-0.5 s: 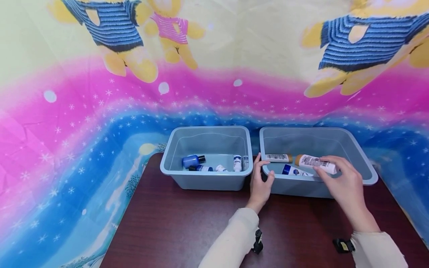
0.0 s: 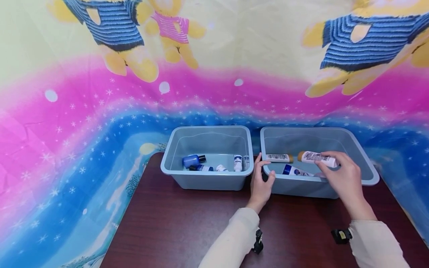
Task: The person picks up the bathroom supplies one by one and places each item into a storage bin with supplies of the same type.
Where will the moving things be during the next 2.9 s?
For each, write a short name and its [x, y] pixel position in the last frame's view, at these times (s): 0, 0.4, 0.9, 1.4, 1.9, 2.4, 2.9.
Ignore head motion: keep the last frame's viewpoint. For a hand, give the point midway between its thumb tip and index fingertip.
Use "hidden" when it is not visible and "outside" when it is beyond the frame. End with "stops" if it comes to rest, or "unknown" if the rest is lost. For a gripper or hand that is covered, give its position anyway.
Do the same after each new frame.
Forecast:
white bottle with gold cap: [317, 159] [319, 159] [321, 159] [320, 158] [318, 161] [314, 164] [312, 167]

